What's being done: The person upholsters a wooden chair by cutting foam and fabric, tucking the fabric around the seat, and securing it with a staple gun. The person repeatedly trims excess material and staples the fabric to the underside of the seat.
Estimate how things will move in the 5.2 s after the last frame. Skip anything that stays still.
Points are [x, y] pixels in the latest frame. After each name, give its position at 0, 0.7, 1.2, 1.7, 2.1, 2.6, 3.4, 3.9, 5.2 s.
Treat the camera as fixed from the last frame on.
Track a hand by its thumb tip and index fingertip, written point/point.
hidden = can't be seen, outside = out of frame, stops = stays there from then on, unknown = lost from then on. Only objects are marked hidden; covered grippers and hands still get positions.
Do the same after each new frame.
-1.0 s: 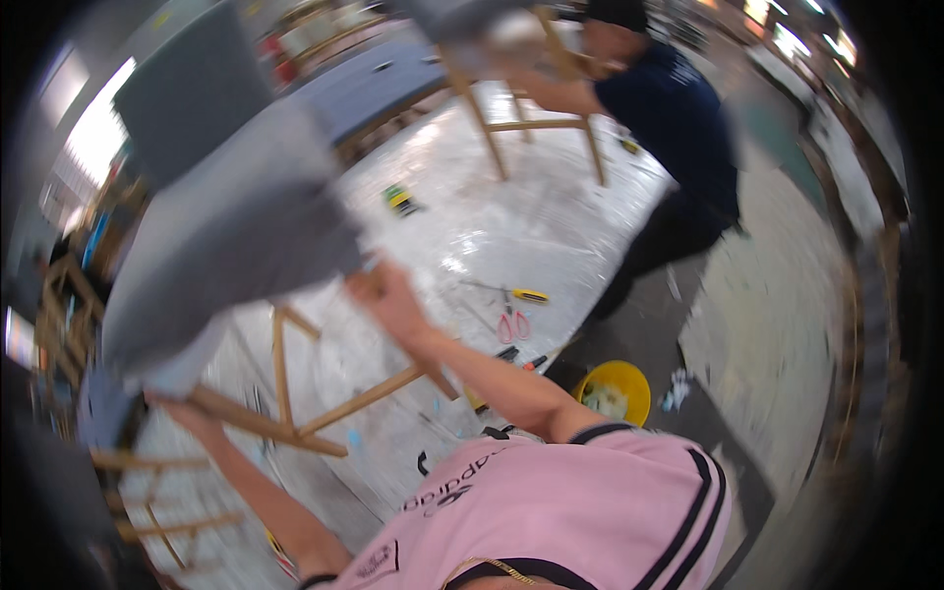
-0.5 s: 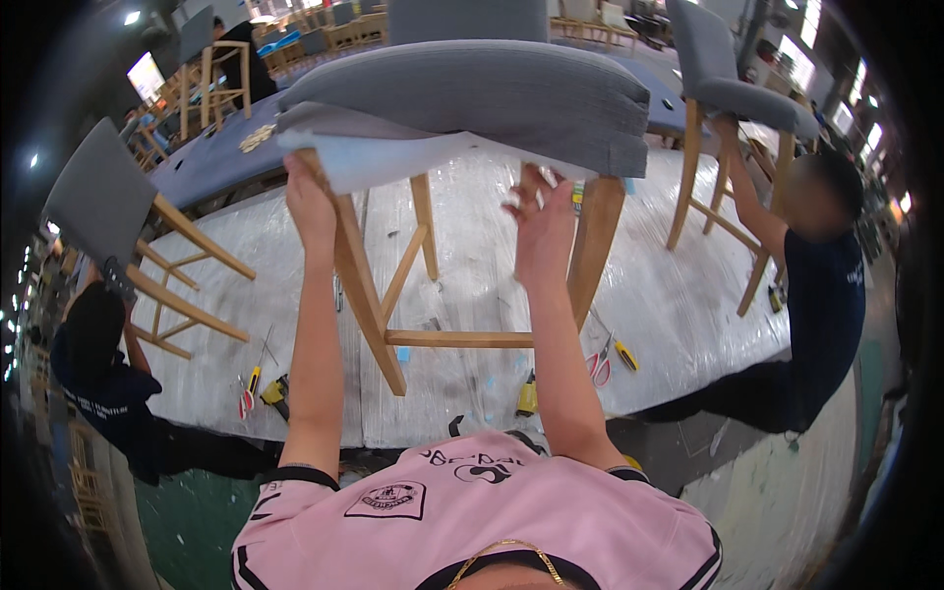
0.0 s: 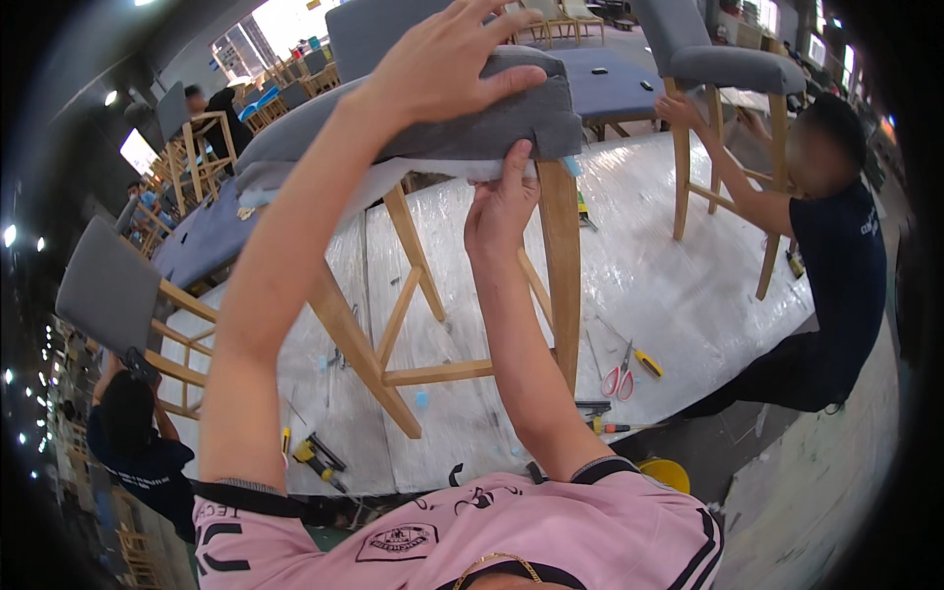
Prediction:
yellow and black pneumatic staple gun: [592, 417] [592, 417] [592, 417] [592, 417] [573, 422] [609, 428] [537, 283] [535, 286] [629, 356]
left hand: [536, 67]/[530, 4] [532, 94]/[521, 31] [522, 140]/[538, 50] [516, 129]/[543, 56] [513, 134]/[544, 61] [523, 140]/[540, 56] [528, 140]/[561, 68] [516, 130]/[571, 87] [521, 100]/[516, 28]
right hand: [531, 145]/[512, 127] [525, 135]/[501, 126] [515, 143]/[489, 126] [574, 452]/[553, 454] [577, 419]/[574, 424] [615, 418]/[618, 417] [503, 270]/[523, 252] [493, 272]/[519, 255] [603, 362]/[630, 358]

